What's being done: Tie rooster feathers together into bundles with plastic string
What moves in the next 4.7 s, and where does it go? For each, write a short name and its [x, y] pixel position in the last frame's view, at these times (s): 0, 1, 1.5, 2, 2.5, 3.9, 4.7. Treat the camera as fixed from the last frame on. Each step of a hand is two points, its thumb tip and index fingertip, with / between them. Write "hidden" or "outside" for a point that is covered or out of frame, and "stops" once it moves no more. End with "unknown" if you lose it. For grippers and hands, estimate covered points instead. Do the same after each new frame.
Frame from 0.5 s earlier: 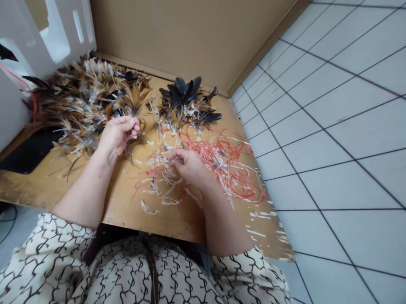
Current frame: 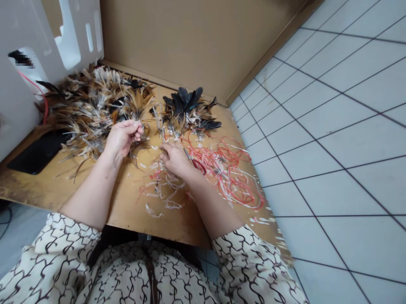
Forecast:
bundle of brown rooster feathers: [138, 110] [145, 113] [161, 125] [175, 145] [161, 125] [178, 141] [175, 142]
short red plastic string: hidden [172, 133] [169, 152] [166, 159] [170, 155] stops
left hand: [140, 125]/[140, 126] [147, 128]/[146, 129] [162, 139]/[158, 141] [172, 157]/[167, 157] [161, 139]/[157, 140] [174, 153]/[170, 156] [171, 150]/[165, 153]
right hand: [162, 155]/[157, 151] [174, 135]/[171, 137] [167, 156]/[172, 154] [162, 158]/[165, 162] [174, 160]/[171, 160] [165, 156]/[165, 161] [165, 149]/[166, 153]

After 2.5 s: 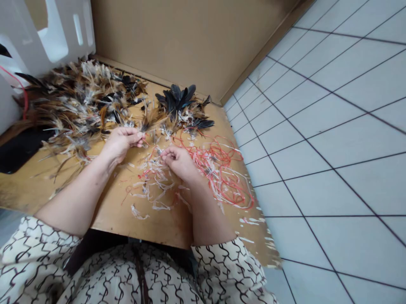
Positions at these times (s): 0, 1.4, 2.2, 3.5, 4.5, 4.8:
bundle of brown rooster feathers: [148, 121] [166, 138] [164, 139] [171, 171] [171, 148] [163, 145]
left hand: [148, 135]/[144, 137] [162, 150]/[157, 153] [159, 148]/[153, 151] [162, 167]/[158, 171] [162, 153]/[156, 156] [150, 148]/[148, 152]
right hand: [163, 158]/[160, 158] [153, 154]/[153, 159] [153, 146]/[154, 150] [160, 152]/[162, 157] [158, 150]/[161, 156] [151, 155]/[148, 161]

